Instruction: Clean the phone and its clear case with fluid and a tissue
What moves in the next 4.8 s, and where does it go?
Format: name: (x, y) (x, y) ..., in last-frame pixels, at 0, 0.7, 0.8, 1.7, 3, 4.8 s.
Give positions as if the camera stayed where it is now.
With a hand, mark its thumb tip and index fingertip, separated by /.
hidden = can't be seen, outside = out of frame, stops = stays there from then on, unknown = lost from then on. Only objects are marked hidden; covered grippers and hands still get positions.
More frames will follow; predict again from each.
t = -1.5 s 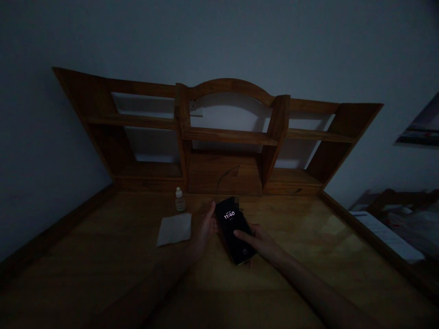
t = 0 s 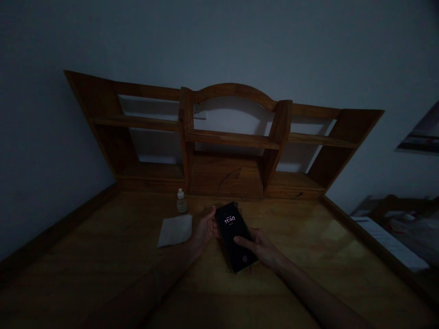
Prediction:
black smartphone: (236, 237) (236, 236) (235, 238) (235, 236) (235, 238) (249, 237)
clear phone case: (236, 238) (236, 237) (235, 238) (235, 237) (235, 239) (249, 238)
left hand: (217, 208)/(225, 218) (217, 210)/(228, 218) (216, 209)/(228, 218) (215, 205)/(235, 215) (216, 207)/(231, 211) (246, 247)/(248, 228)
right hand: (236, 238)/(233, 239) (235, 237)/(233, 237) (234, 239)/(232, 237) (236, 238)/(235, 240) (237, 241)/(234, 238) (263, 207)/(253, 215)

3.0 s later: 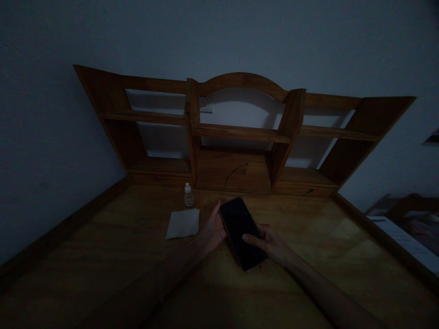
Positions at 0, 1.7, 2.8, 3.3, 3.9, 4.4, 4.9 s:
black smartphone: (242, 233) (256, 232) (258, 236) (257, 236) (256, 236) (254, 237) (254, 239)
clear phone case: (242, 234) (256, 233) (258, 237) (257, 236) (256, 237) (254, 238) (254, 240)
left hand: (223, 202)/(238, 207) (253, 242)/(255, 223) (255, 245)/(259, 228) (255, 245)/(258, 227) (253, 243)/(257, 227) (243, 221)/(264, 238) (241, 218)/(265, 234)
right hand: (244, 237)/(241, 233) (271, 203)/(260, 211) (277, 205)/(267, 212) (272, 203)/(268, 215) (269, 205)/(264, 212) (269, 205)/(266, 201) (266, 207)/(262, 207)

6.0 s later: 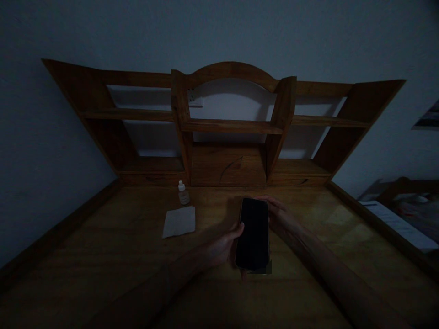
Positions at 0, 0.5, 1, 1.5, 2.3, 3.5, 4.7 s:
black smartphone: (252, 233) (253, 235) (251, 234) (253, 235) (253, 233) (255, 223) (267, 222)
clear phone case: (252, 234) (252, 236) (251, 235) (253, 236) (252, 234) (241, 228) (228, 229)
left hand: (245, 223)/(254, 221) (243, 221)/(261, 236) (243, 217)/(261, 232) (241, 216)/(259, 227) (244, 220)/(259, 229) (240, 218)/(254, 223) (225, 215)/(215, 198)

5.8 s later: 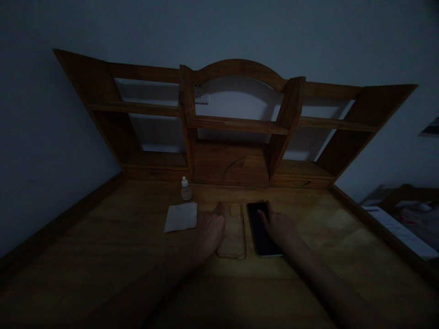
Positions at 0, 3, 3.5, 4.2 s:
white tissue: (181, 217) (193, 203) (191, 201) (196, 202)
small white bottle cap: (185, 181) (184, 182) (184, 177) (191, 175)
left hand: (219, 225)/(225, 209) (187, 193)/(194, 194) stops
right hand: (261, 213)/(266, 205) (181, 180)/(183, 181) (182, 172)/(184, 175) (188, 169)/(194, 172)

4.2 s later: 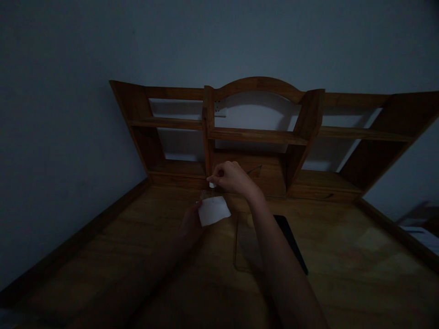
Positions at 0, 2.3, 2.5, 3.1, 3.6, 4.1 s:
white tissue: (214, 210) hidden (213, 215) (214, 215) (221, 216) (231, 227)
small white bottle cap: (212, 184) (203, 189) stops
right hand: (209, 178)/(215, 181) (202, 185)/(205, 186) (202, 187)/(203, 187) (201, 187)/(204, 184) (217, 155)/(215, 155) (238, 208)/(233, 217)

